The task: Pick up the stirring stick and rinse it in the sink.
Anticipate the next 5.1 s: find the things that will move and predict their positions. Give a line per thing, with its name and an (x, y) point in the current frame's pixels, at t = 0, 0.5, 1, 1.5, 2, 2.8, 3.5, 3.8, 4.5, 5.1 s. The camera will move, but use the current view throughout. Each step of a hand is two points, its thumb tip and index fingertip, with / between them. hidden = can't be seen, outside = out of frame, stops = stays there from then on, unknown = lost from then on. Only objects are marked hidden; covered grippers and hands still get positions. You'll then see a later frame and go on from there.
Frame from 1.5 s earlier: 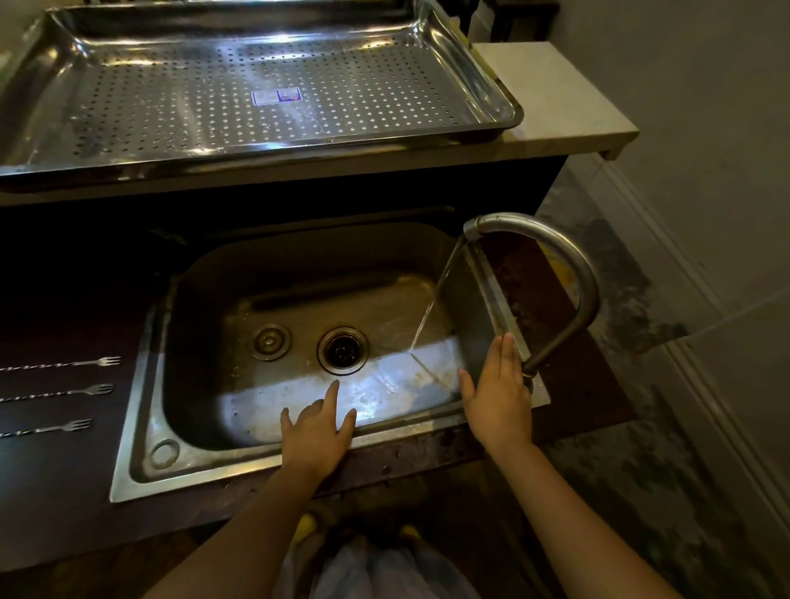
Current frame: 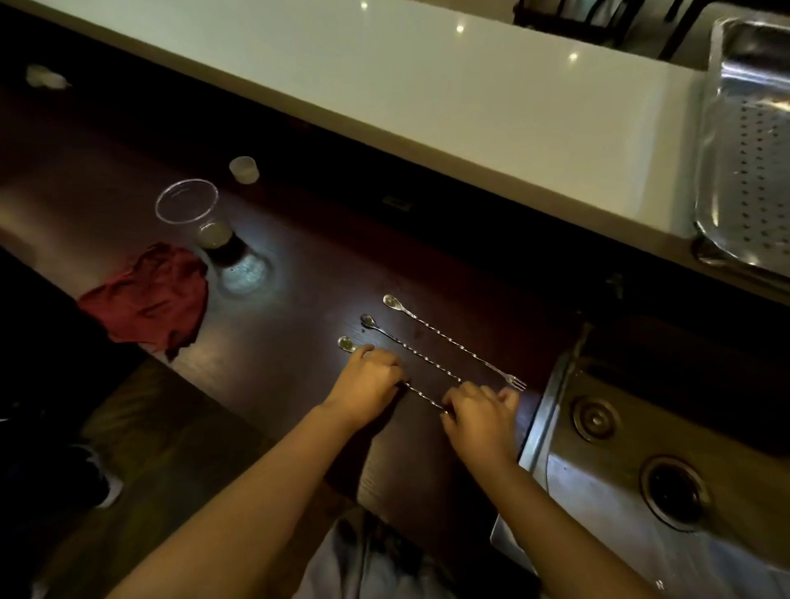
twisted metal stirring stick with spoon and fork ends: (412, 389) (415, 391) (456, 358) (740, 431) outside outside outside outside outside outside
left hand: (402, 380)/(411, 372) (391, 401)/(395, 397) (453, 364)/(460, 351) (703, 397)/(720, 406) outside outside outside outside outside outside
right hand: (445, 408)/(444, 400) (451, 401)/(447, 405) (506, 395)/(498, 391) outside outside outside outside outside outside outside

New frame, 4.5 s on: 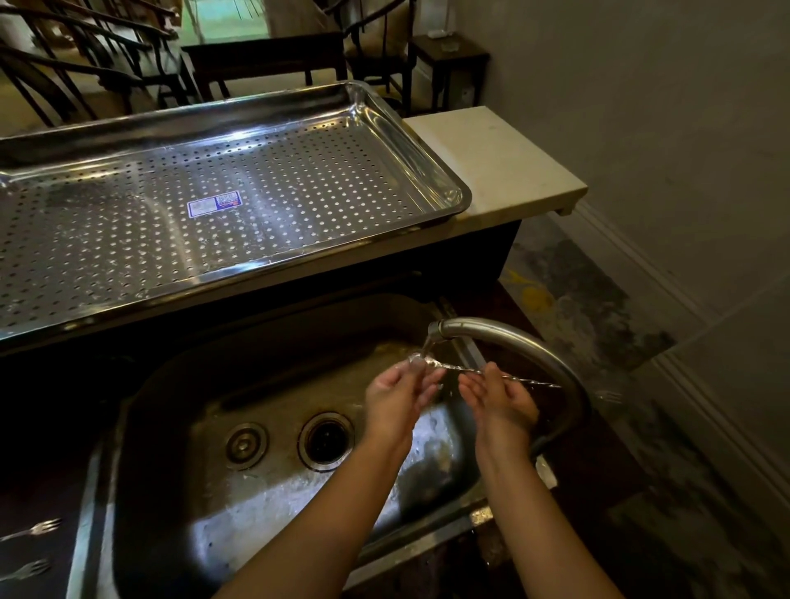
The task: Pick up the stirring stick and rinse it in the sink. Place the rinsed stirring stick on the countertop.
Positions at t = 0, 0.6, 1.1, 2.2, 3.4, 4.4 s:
twisted metal stirring stick with spoon and fork ends: (513, 378) (475, 370) (362, 359) (318, 374) outside outside
twisted metal stirring stick with spoon and fork ends: (25, 572) (25, 572) (25, 572) (25, 572) (25, 572) outside
left hand: (422, 362)/(428, 360) (399, 360)/(414, 360) (261, 362)/(292, 355) (285, 381)/(284, 376) outside outside
right hand: (487, 365)/(477, 369) (445, 362)/(434, 366) (416, 356)/(406, 355) (392, 386)/(390, 375) outside (7, 586)/(6, 584)

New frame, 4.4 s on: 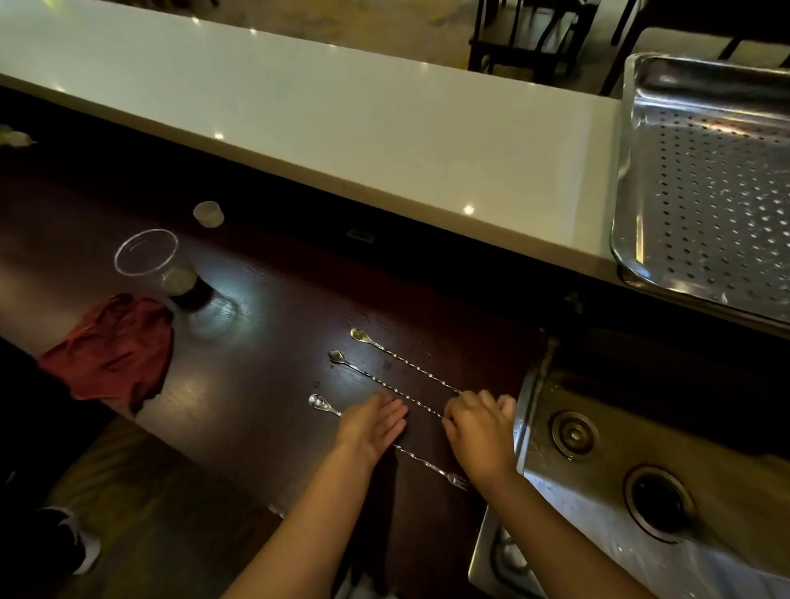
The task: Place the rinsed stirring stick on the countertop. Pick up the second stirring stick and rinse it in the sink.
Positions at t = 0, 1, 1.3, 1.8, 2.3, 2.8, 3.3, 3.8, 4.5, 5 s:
twisted metal stirring stick with spoon and fork ends: (405, 395) (739, 429) outside outside outside outside outside outside outside outside
left hand: (387, 395)/(401, 398) (635, 380)/(645, 381) outside outside outside outside outside outside outside outside
right hand: (449, 428)/(452, 428) (763, 471)/(778, 483) outside outside outside outside outside outside outside outside

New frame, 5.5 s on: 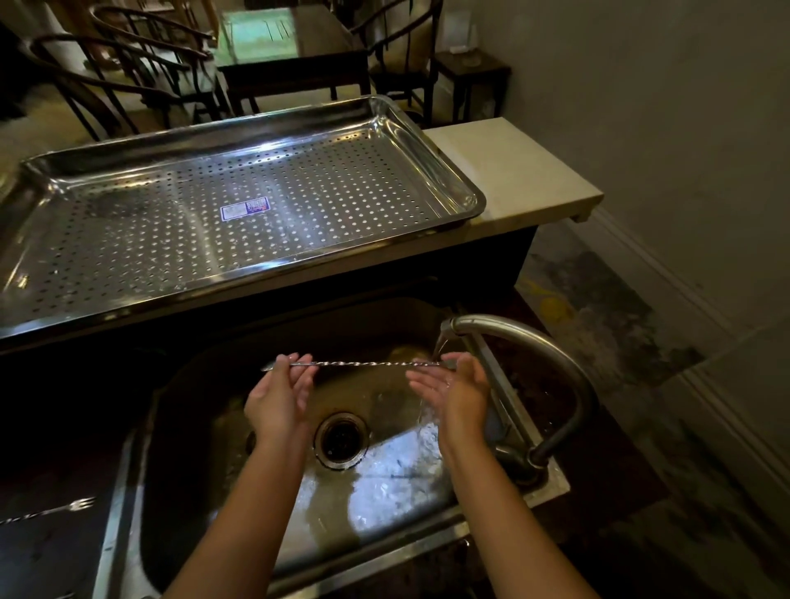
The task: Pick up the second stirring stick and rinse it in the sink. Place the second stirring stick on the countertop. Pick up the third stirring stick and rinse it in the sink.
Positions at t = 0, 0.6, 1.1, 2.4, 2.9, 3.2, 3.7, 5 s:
twisted metal stirring stick with spoon and fork ends: (360, 363) (350, 371) (266, 402) (37, 567) stops
twisted metal stirring stick with spoon and fork ends: (42, 513) (42, 513) (42, 513) (42, 513) (36, 516) (35, 517) (34, 526) (355, 381)
left hand: (285, 357)/(299, 355) (283, 368)/(292, 362) (216, 405)/(221, 402) outside outside outside outside (295, 388)/(303, 387)
right hand: (461, 354)/(439, 356) (426, 372)/(419, 369) (349, 392)/(339, 392) (84, 532)/(87, 534) (47, 511)/(54, 492) (43, 506)/(54, 501) (44, 518)/(32, 528) (411, 365)/(414, 366)

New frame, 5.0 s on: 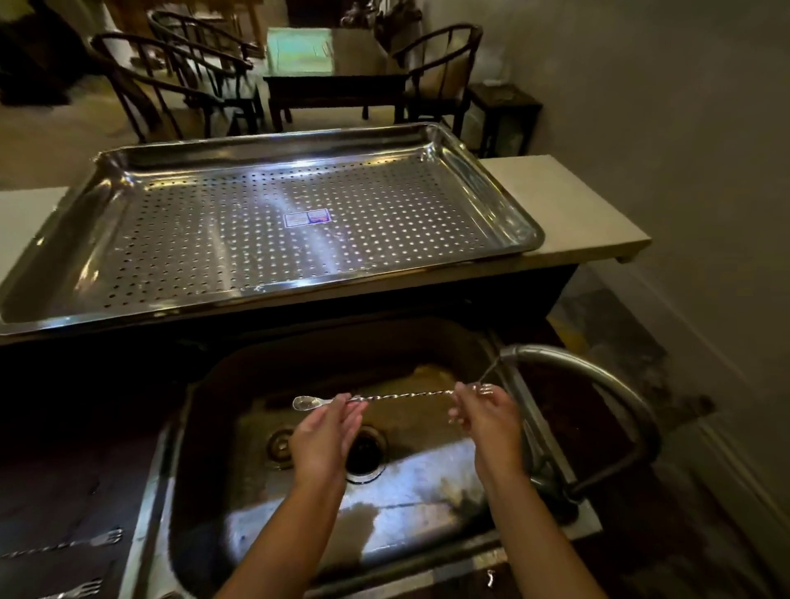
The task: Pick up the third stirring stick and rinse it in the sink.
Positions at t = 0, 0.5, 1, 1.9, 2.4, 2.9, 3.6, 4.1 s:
twisted metal stirring stick with spoon and fork ends: (395, 396) (457, 392) (504, 392) (593, 396) (574, 402) (570, 399) (493, 380) (467, 377)
left hand: (343, 397)/(352, 398) (406, 394)/(413, 394) (449, 394)/(456, 394) (479, 383)/(488, 387) (467, 378)/(478, 386) (477, 375)/(485, 378) (410, 368)/(415, 371) (383, 368)/(386, 370)
right hand: (456, 387)/(458, 388) (466, 386)/(460, 392) (479, 388)/(470, 394) (518, 386)/(518, 388) (506, 386)/(503, 396) (509, 378)/(501, 385) (477, 374)/(478, 378) (479, 375)/(477, 378)

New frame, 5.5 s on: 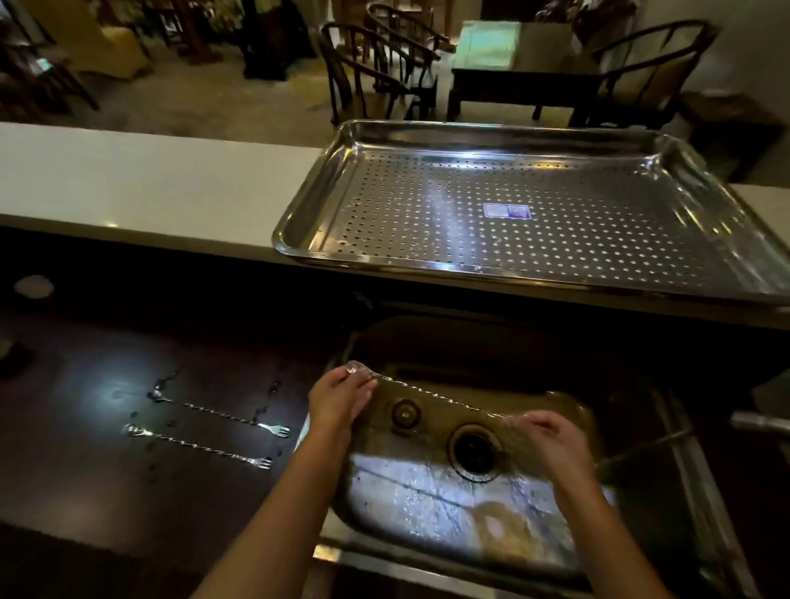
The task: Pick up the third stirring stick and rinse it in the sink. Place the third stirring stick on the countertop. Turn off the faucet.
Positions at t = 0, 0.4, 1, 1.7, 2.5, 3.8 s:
twisted metal stirring stick with spoon and fork ends: (431, 394) (285, 381) (258, 396) (260, 401) (251, 388) (251, 388)
left hand: (369, 371)/(366, 368) (226, 360)/(219, 358) (194, 376)/(189, 371) (202, 375)/(201, 374) (312, 360)/(314, 350) (507, 548)/(488, 498)
right hand: (510, 422)/(514, 421) (339, 404)/(334, 401) (292, 385)/(288, 391) (278, 400)/(286, 392) (365, 395)/(376, 379) (670, 553)/(718, 528)

